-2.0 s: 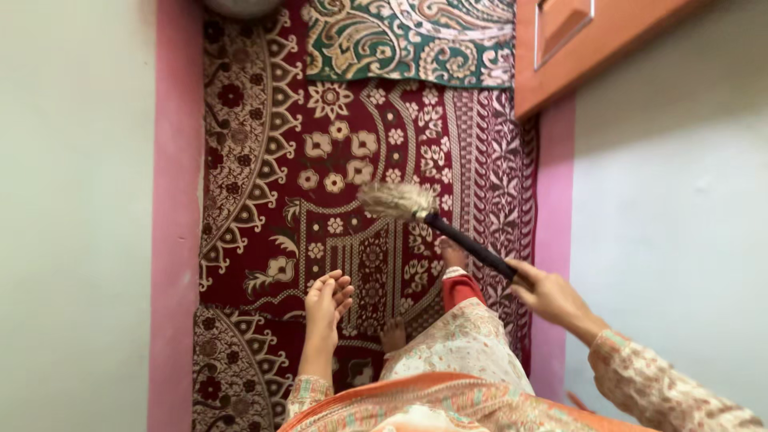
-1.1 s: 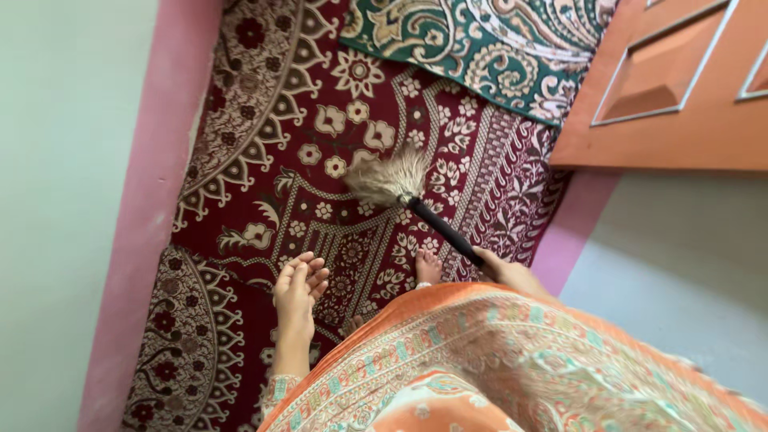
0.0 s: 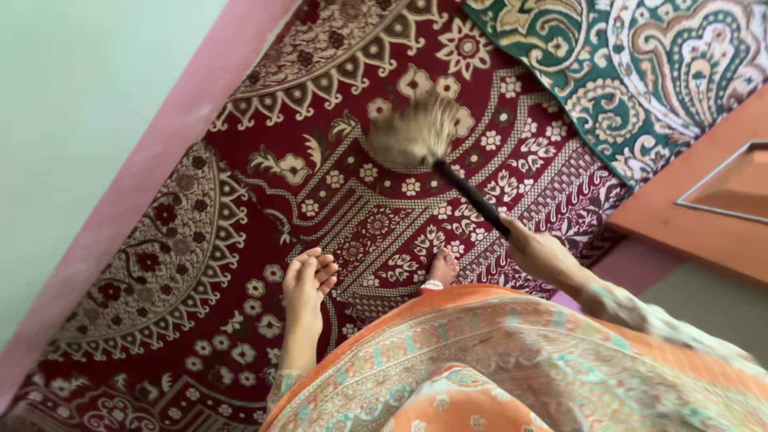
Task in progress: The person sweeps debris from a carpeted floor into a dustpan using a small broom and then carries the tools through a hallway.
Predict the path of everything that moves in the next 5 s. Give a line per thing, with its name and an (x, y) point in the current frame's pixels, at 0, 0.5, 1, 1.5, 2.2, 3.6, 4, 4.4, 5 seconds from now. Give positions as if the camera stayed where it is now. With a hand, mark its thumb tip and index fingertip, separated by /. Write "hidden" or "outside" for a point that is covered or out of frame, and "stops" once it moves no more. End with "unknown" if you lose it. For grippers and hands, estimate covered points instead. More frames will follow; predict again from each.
small straw broom with black handle: (444, 170) (380, 173) (226, 395) (292, 267) (97, 386) (182, 178) (181, 150) (181, 127) (178, 205)
left hand: (310, 260)/(318, 253) (228, 351)/(224, 342) (194, 431)/(191, 424) outside outside/(127, 431) (45, 315)/(52, 308) (47, 249)/(56, 246) (60, 208)/(71, 206) (84, 210)/(97, 206)
right hand: (510, 241)/(504, 211) (431, 273)/(442, 244) (281, 391)/(277, 376) (341, 308)/(346, 299) (154, 379)/(158, 378) (197, 217)/(196, 222) (201, 202)/(202, 204) (200, 195)/(209, 194) (189, 283)/(215, 265)

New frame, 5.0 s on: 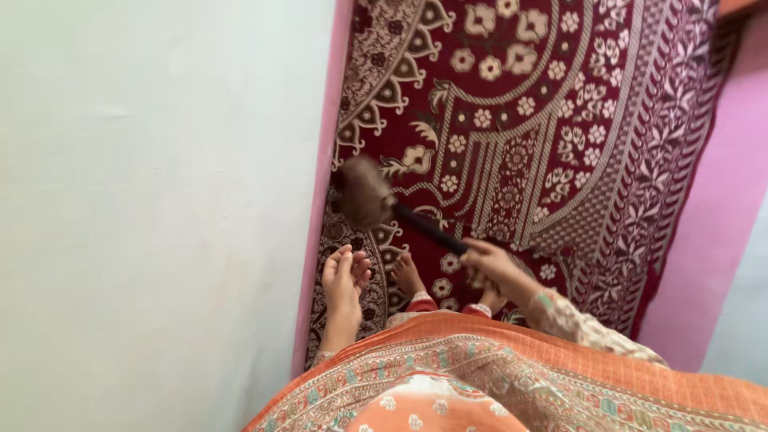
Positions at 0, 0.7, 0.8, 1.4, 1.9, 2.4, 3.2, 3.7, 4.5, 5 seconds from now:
small straw broom with black handle: (402, 212) (490, 251) (514, 238) (641, 405) (686, 207) (724, 166) (612, 189) (594, 275) (571, 362) (507, 219)
left hand: (347, 255)/(350, 249) (406, 252)/(410, 247) (417, 250)/(420, 244) (542, 248)/(541, 245) (584, 248)/(580, 247) (567, 239)/(565, 236) (553, 242)/(553, 238) (465, 247)/(469, 243) (405, 230)/(411, 228) (378, 230)/(384, 223)
right hand: (464, 262)/(461, 244) (546, 315)/(545, 291) (564, 321)/(563, 298) (616, 409)/(611, 411) (639, 254)/(640, 254) (723, 274)/(728, 249) (626, 290)/(629, 265) (564, 319)/(576, 316) (530, 359)/(528, 358) (489, 248)/(493, 264)

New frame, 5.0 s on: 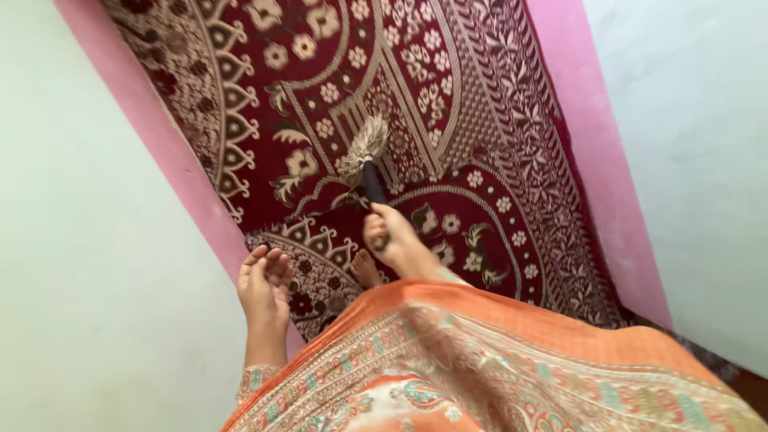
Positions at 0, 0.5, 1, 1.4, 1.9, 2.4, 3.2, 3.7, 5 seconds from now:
small straw broom with black handle: (370, 173) (454, 93) outside (387, 36) outside (402, 44) (364, 53) outside (440, 51)
left hand: (260, 259)/(262, 250) (262, 236)/(266, 227) (275, 178)/(280, 172) (289, 172)/(289, 163) (298, 192)/(298, 184) (290, 220)/(291, 211) (307, 215)/(308, 206) (314, 183)/(314, 176) (274, 160)/(277, 147)
right hand: (375, 206)/(383, 217) (499, 156)/(496, 139) outside (462, 71)/(437, 54) outside (498, 52)/(480, 30) (457, 22)/(431, 9) outside (524, 91)/(510, 68)

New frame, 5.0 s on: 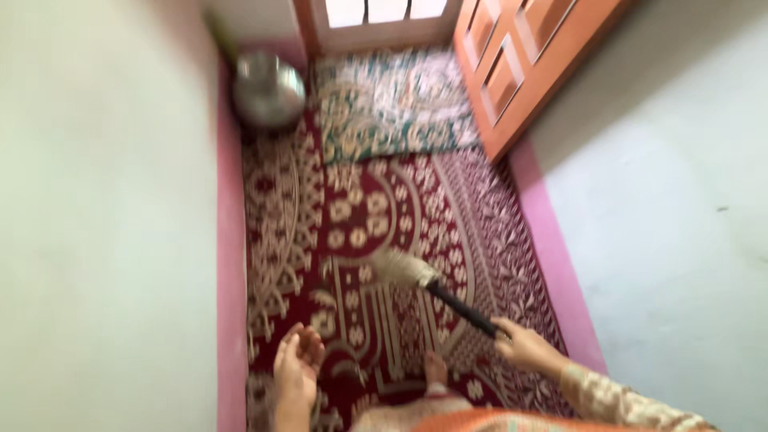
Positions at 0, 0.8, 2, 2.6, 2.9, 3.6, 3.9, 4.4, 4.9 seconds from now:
small straw broom with black handle: (439, 290) (499, 351) outside outside outside hidden hidden hidden hidden
left hand: (292, 338)/(298, 328) (345, 245)/(357, 239) outside outside outside outside outside unknown
right hand: (496, 341)/(491, 318) outside outside outside unknown

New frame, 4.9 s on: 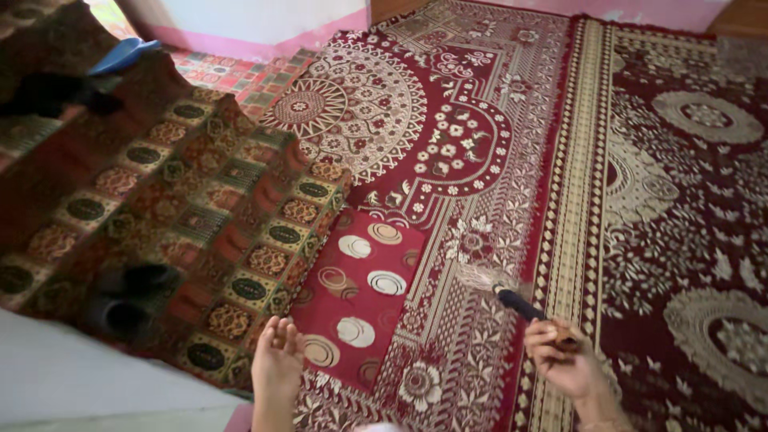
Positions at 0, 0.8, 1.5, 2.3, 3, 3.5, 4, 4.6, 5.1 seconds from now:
small straw broom with black handle: (509, 298) (422, 105) (374, 29) outside outside outside outside (107, 17) (244, 60)
blue plastic dustpan: (121, 55) (121, 55) (121, 55) (121, 55) (121, 55) (125, 52) (116, 49) (212, 36) (350, 27)
left hand: (268, 331)/(273, 322) (274, 148)/(277, 145) (270, 109)/(270, 107) (234, 40)/(235, 40) (197, 46)/(196, 52) (162, 64)/(151, 78) (168, 58)/(165, 67) (251, 44)/(254, 53) (353, 39)/(360, 46)
right hand: (555, 319)/(548, 324) (459, 103)/(451, 109) (397, 21)/(397, 25) outside outside outside outside (174, 16)/(174, 20) (249, 45)/(250, 52)

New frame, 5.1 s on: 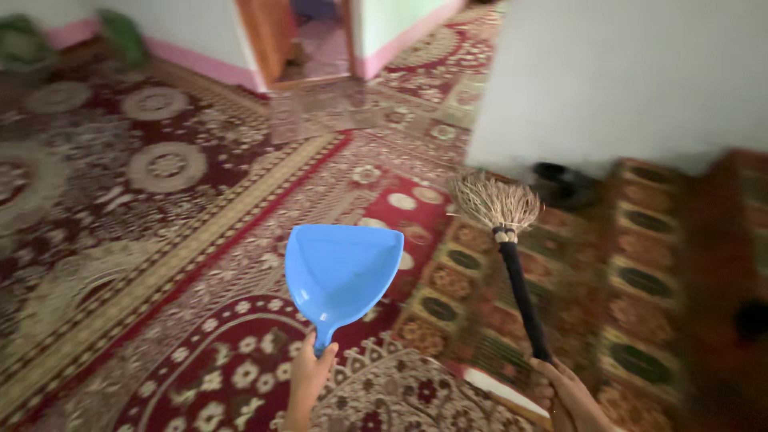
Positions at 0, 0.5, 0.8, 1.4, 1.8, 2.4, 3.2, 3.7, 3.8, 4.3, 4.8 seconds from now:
small straw broom with black handle: (509, 252) (410, 209) (395, 183) (383, 119) (389, 87) (427, 70) (451, 27) (472, 12) (474, 10) outside outside
blue plastic dustpan: (341, 274) (244, 241) (252, 194) (250, 123) (279, 72) (332, 43) (375, 1) outside outside outside outside
left hand: (336, 345)/(326, 336) (262, 304)/(255, 304) (265, 253)/(260, 252) (258, 173)/(256, 179) (276, 114)/(276, 119) (322, 77)/(322, 83) (363, 28)/(363, 34) (392, 10)/(393, 15) (394, 10)/(395, 16) (412, 2)/(412, 5) outside
right hand: (538, 363)/(534, 360) (448, 281)/(449, 281) (426, 243)/(429, 246) (402, 164)/(399, 166) (391, 126)/(389, 128) (426, 98)/(423, 98) (448, 47)/(445, 45) (469, 29)/(467, 29) (472, 25)/(469, 26) (483, 5)/(482, 4) (507, 3)/(504, 3)

